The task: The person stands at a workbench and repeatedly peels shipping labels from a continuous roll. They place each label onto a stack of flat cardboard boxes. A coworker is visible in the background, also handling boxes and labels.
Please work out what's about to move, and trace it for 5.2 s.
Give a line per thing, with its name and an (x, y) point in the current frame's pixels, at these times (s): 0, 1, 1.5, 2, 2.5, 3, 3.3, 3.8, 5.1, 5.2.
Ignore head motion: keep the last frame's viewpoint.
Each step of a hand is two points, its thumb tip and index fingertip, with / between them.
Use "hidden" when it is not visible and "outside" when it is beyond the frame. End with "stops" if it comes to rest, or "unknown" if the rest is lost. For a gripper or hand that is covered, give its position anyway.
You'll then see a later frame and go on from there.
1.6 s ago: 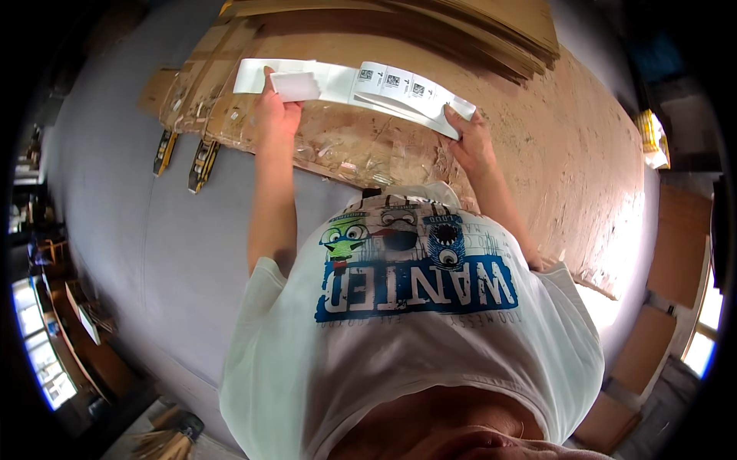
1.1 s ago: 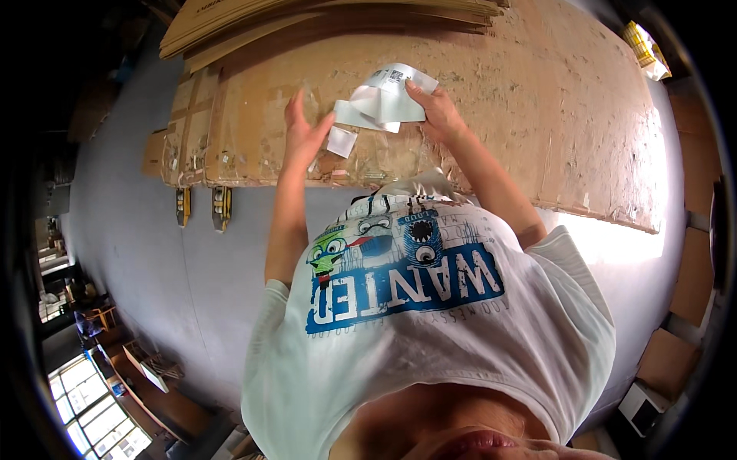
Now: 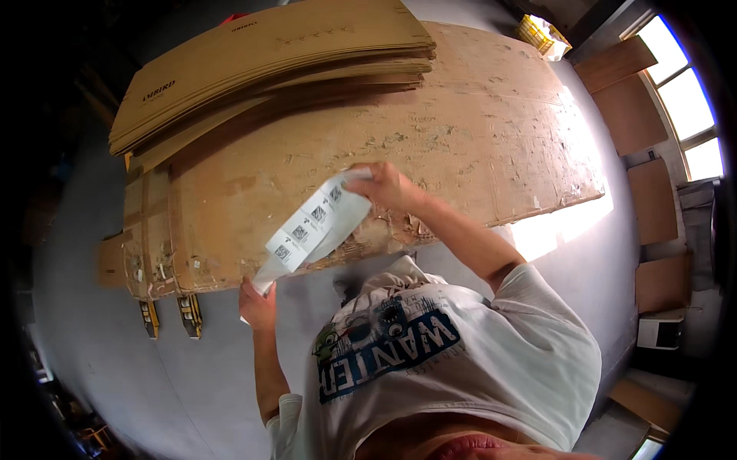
long white label strip: (313, 224) (356, 93) (355, 90) (351, 120) (360, 122) (356, 120) (344, 106) (300, 81) (292, 86) (291, 86)
white QR code label: hidden (393, 60) (360, 59) (355, 95) (361, 98) (364, 103) (361, 81) (384, 26) (380, 35) (380, 35)
left hand: (274, 285)/(249, 274) (364, 68)/(365, 70) (343, 84)/(344, 81) (336, 79)/(342, 79) (342, 82)/(343, 84) (346, 92)/(350, 92) (331, 93)/(336, 94) (286, 41)/(284, 50) stops
right hand: (348, 188)/(345, 178) (408, 43)/(389, 43) (381, 65)/(376, 46) (365, 101)/(359, 83) (373, 97)/(371, 88) (375, 103)/(374, 91) (382, 89)/(383, 80) (390, 25)/(391, 25) (385, 31)/(386, 31) (385, 31)/(386, 31)

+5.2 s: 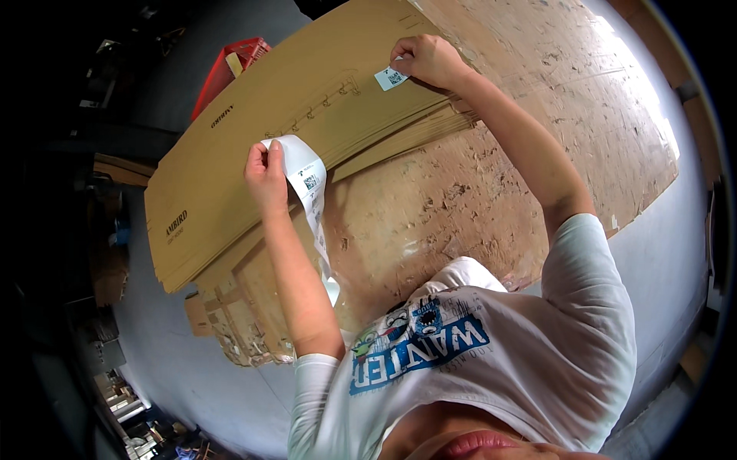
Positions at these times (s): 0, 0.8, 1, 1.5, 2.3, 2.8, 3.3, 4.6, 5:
right hand: (396, 65)/(397, 60) (391, 62)/(394, 58) (387, 68)/(392, 60) (389, 69)/(395, 59) (455, 19)/(461, 20) (464, 85)/(468, 76) (393, 117)/(403, 61) (413, 130)/(402, 62) (407, 132)/(401, 64)

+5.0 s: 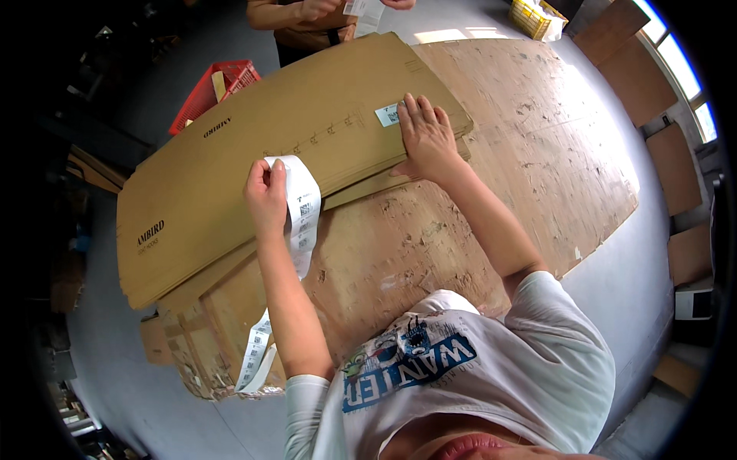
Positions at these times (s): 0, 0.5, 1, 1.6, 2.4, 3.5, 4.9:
long white label strip: (303, 224) (301, 226) (302, 226) (243, 288) (234, 293) (467, 281) (364, 319)
white QR code label: (389, 114) (389, 114) (389, 114) (389, 114) (389, 114) (651, 182) (618, 184)
flat AMBIRD cardboard box: (280, 144) (280, 144) (280, 144) (280, 144) (259, 164) (545, 183) (564, 198)
left hand: (279, 162)/(277, 176) (276, 163)/(276, 176) (277, 162)/(277, 174) (130, 253)/(132, 253) (117, 259)/(118, 263) (464, 267)/(459, 271) (324, 270)/(356, 268)
right hand: (398, 169)/(403, 105) (358, 218)/(341, 185) (358, 210)/(344, 185) (437, 125)/(460, 103) (379, 160)/(377, 150) (565, 222)/(563, 220) (380, 286)/(373, 270)

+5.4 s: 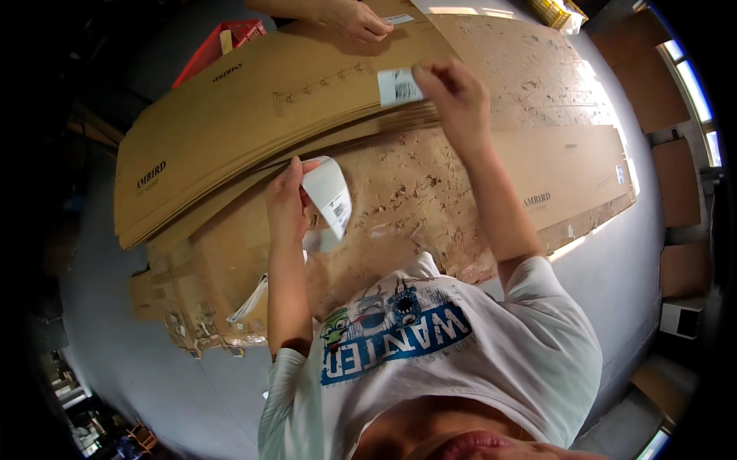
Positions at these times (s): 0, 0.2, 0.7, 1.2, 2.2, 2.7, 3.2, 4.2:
long white label strip: (332, 205) (341, 197) (343, 214) (335, 218) (331, 216) (265, 216) (251, 218) (327, 267)
white QR code label: (400, 86) (418, 74) (424, 72) (433, 77) (416, 72) (619, 171) stops
flat AMBIRD cardboard box: (276, 103) (276, 103) (276, 103) (276, 103) (276, 103) (276, 103) (276, 103) (497, 109)
left hand: (302, 159)/(321, 164) (325, 170)/(340, 177) (331, 188)/(343, 195) (322, 192)/(334, 198) (315, 191)/(325, 196) (192, 200)/(198, 195) (195, 211)/(201, 204) (309, 244)/(312, 246)
right hand: (413, 81)/(415, 76) (424, 66)/(433, 62) (426, 60)/(435, 56) (429, 60)/(437, 57) (409, 62)/(419, 55) (414, 61)/(432, 50) (357, 130)/(356, 133) (615, 133)/(610, 129)

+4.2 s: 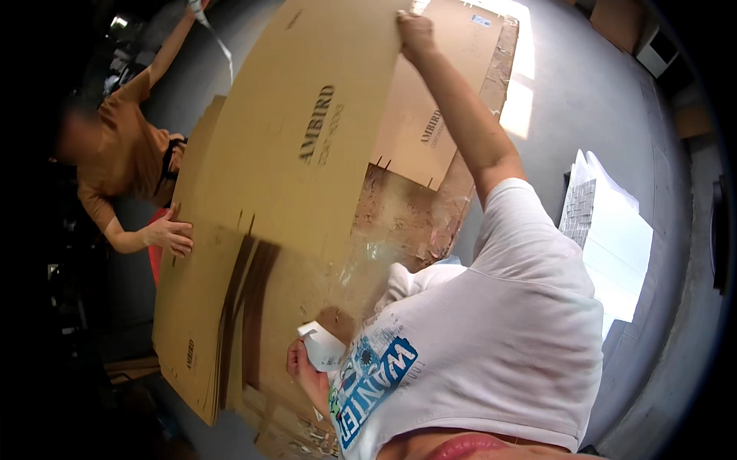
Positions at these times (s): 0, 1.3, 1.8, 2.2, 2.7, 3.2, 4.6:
long white label strip: (322, 345) (260, 269) (274, 306) (271, 294) (274, 290) (248, 312) (262, 318)
white QR code label: hidden (231, 254) (237, 297) (241, 287) (243, 283) (249, 150) (254, 156)
flat AMBIRD cardboard box: (317, 121) (341, 116) stops
left hand: (296, 343)/(300, 341) (239, 242)/(230, 235) (234, 290)/(258, 277) (230, 285)/(256, 267) (225, 273)/(249, 259) (222, 306)/(227, 297) (234, 313)/(240, 303)
right hand: (397, 14)/(392, 17) (295, 233)/(266, 216) (270, 281)/(262, 275) (274, 275)/(264, 265) (273, 265)/(262, 264) (251, 141)/(256, 130) (257, 143)/(261, 129)

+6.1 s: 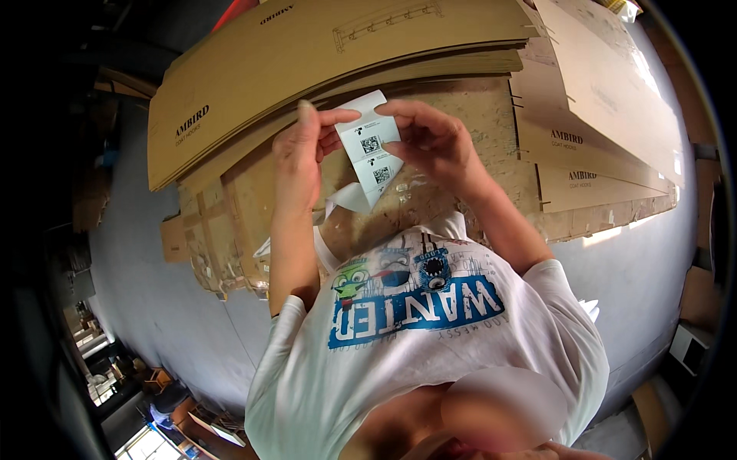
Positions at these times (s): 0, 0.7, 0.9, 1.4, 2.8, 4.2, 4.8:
long white label strip: (375, 170) (384, 120) (357, 111) (371, 135) (378, 135) (378, 130) (331, 139)
white QR code label: (368, 140) (405, 119) (500, 4) (519, 4) (489, 7) (482, 11) (491, 13)
left hand: (306, 105)/(348, 109) (344, 90)/(363, 97) (329, 96)/(348, 101) (341, 127)/(359, 133) (351, 122)/(368, 129) (356, 127)/(371, 135) (302, 130)/(313, 131)
right hand: (393, 147)/(384, 114) (443, 108)/(442, 98) outside outside/(531, 2) (492, 1)/outside (489, 9)/(494, 1) (538, 24)/(556, 17)

